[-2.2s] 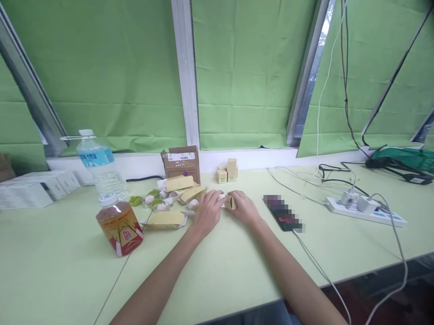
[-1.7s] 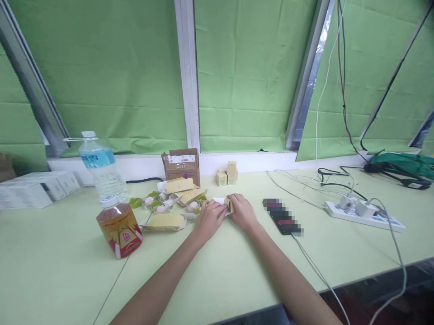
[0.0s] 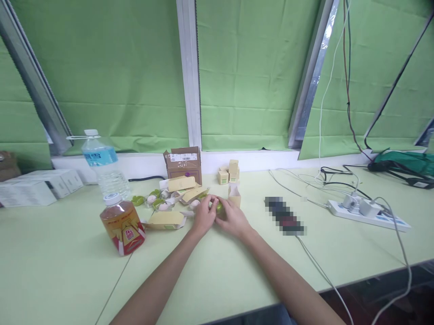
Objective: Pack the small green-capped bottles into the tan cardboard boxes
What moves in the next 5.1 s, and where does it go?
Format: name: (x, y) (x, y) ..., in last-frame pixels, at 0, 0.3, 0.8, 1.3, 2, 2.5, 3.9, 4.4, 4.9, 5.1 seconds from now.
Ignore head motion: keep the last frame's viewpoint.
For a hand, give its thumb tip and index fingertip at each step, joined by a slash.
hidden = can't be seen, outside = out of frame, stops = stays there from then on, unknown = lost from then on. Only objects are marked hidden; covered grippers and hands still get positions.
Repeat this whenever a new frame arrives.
green plastic cap: (219, 207) (220, 207) (213, 204) (221, 200) (220, 197) (220, 196) (213, 194) (227, 198) stops
left hand: (217, 200)/(219, 201) (215, 198)/(217, 201) (210, 196)/(209, 202) unknown
right hand: (215, 215)/(216, 197) (216, 214)/(221, 194) (221, 210)/(220, 195) (222, 208)/(219, 189) (223, 204)/(220, 191) (222, 204)/(217, 196) (222, 205)/(221, 192) (225, 204)/(223, 189) (224, 206)/(221, 193) (224, 206)/(221, 193)

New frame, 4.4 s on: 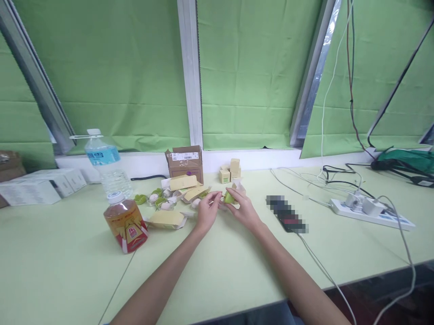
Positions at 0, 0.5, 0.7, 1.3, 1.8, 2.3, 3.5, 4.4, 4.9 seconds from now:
green plastic cap: (229, 197) (227, 199) (226, 199) (225, 199) (224, 200) (224, 201) (221, 202) (229, 194) (229, 197)
left hand: (222, 194)/(223, 193) (224, 195)/(224, 197) (223, 195)/(224, 198) (221, 195)/(222, 206) (220, 197)/(221, 206) (220, 198)/(221, 208) (220, 199)/(224, 204) (227, 198)/(226, 192) (228, 196)/(227, 196)
right hand: (227, 203)/(224, 188) (225, 204)/(223, 192) (225, 204)/(223, 192) (225, 205)/(223, 192) (225, 205)/(222, 192) (225, 206)/(221, 192) (225, 207)/(217, 194) (226, 203)/(225, 186) (224, 202)/(227, 196)

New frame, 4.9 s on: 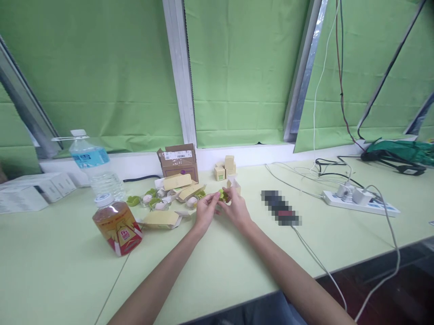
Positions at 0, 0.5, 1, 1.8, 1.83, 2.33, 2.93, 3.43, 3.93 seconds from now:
small tan cardboard box: (235, 187) (235, 187) (235, 187) (234, 187) (235, 186) (237, 184) (223, 192) (224, 194) (222, 198)
green plastic cap: (222, 194) (202, 191) (240, 233) (193, 206) stops
small pale pink bottle: hidden (219, 202) (219, 202) (216, 195) (216, 195) hidden hidden (204, 196) (204, 196)
left hand: (221, 194)/(222, 194) (209, 191)/(204, 189) (244, 235)/(247, 229) (229, 210)/(232, 198) (230, 211)/(234, 199) (210, 200)/(214, 193) (219, 203)/(217, 190) (214, 210)/(230, 200) (223, 203)/(222, 192)
right hand: (218, 200)/(221, 193) (223, 194)/(221, 192) (240, 187)/(237, 188) (230, 194)/(241, 179) (231, 194)/(241, 179) (236, 188)/(241, 182) (227, 195)/(223, 193) (226, 208)/(219, 190) (228, 201)/(219, 194)

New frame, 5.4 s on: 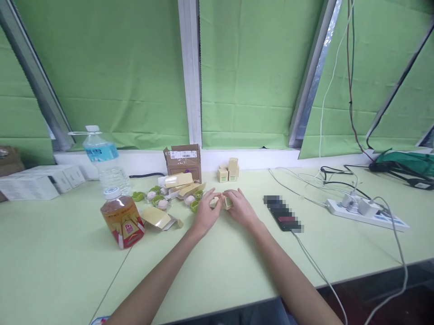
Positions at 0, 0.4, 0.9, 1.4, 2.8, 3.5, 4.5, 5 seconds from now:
small tan cardboard box: (221, 201) (224, 199) (222, 197) (222, 191) (174, 193) stops
small tan cardboard box: (233, 164) (233, 164) (233, 164) (233, 164) (231, 165) (227, 190) (223, 202) (223, 202)
left hand: (220, 200)/(222, 196) (217, 207)/(228, 206) (221, 202)/(226, 198) (222, 198)/(211, 181) (243, 234)/(246, 232) (224, 206)/(222, 198) (220, 203)/(219, 196) (220, 204)/(220, 197)
right hand: (231, 205)/(222, 196) (233, 204)/(224, 195) (234, 204)/(225, 189) (231, 197)/(223, 191) (226, 168)/(240, 161) (222, 194)/(228, 187) (222, 205)/(218, 200) (222, 205)/(217, 200)

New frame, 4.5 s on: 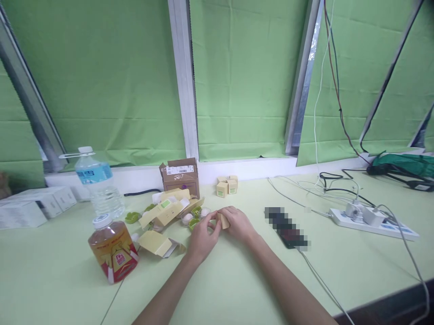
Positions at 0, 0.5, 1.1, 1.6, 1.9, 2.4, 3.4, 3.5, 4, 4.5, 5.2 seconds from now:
small tan cardboard box: (223, 220) (223, 220) (222, 222) (219, 224) (220, 224) (224, 223) (225, 223) (224, 223) (227, 216) (236, 208) (238, 212)
left hand: (220, 221)/(219, 213) (221, 222)/(220, 214) (221, 224)/(220, 217) (219, 228)/(219, 221) (219, 227)/(220, 221) (222, 224)/(223, 230) (220, 225)/(222, 221) (219, 225)/(221, 223) (205, 210)/(207, 208) (209, 212)/(209, 216) (208, 209)/(205, 213)
right hand: (223, 222)/(218, 217) (223, 222)/(218, 218) (222, 223)/(217, 219) (222, 225)/(215, 221) (225, 224)/(217, 220) (225, 224)/(220, 216) (225, 226)/(219, 215) (225, 226)/(218, 216) (223, 224)/(225, 210) (232, 209)/(241, 196) (211, 228)/(211, 209)

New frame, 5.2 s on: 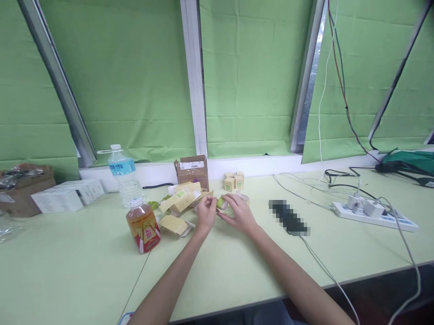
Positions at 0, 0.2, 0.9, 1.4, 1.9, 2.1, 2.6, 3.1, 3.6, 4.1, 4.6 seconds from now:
green plastic cap: (221, 202) (221, 202) (224, 201) (223, 206) (222, 211) (222, 213) (215, 202) (220, 200) (230, 204) (230, 205) (227, 206)
small pale pink bottle: (225, 205) (225, 204) (228, 206) (226, 206) (226, 205) (226, 203) (227, 210) (227, 220) stops
left hand: (217, 197)/(215, 201) (217, 197)/(216, 200) (228, 202)/(229, 196) (222, 210)/(230, 199) (223, 200)/(227, 198) (225, 200)/(225, 198) (213, 195)/(214, 194) (224, 200)/(220, 197) (224, 198)/(225, 198) stops
right hand: (221, 213)/(220, 197) (222, 211)/(221, 195) (226, 210)/(223, 195) (225, 210)/(220, 202) (225, 209)/(221, 199) (225, 209)/(222, 198) (225, 212)/(224, 206) (226, 214)/(225, 198) (227, 208)/(226, 195) (227, 209)/(226, 196) (225, 212)/(224, 199)

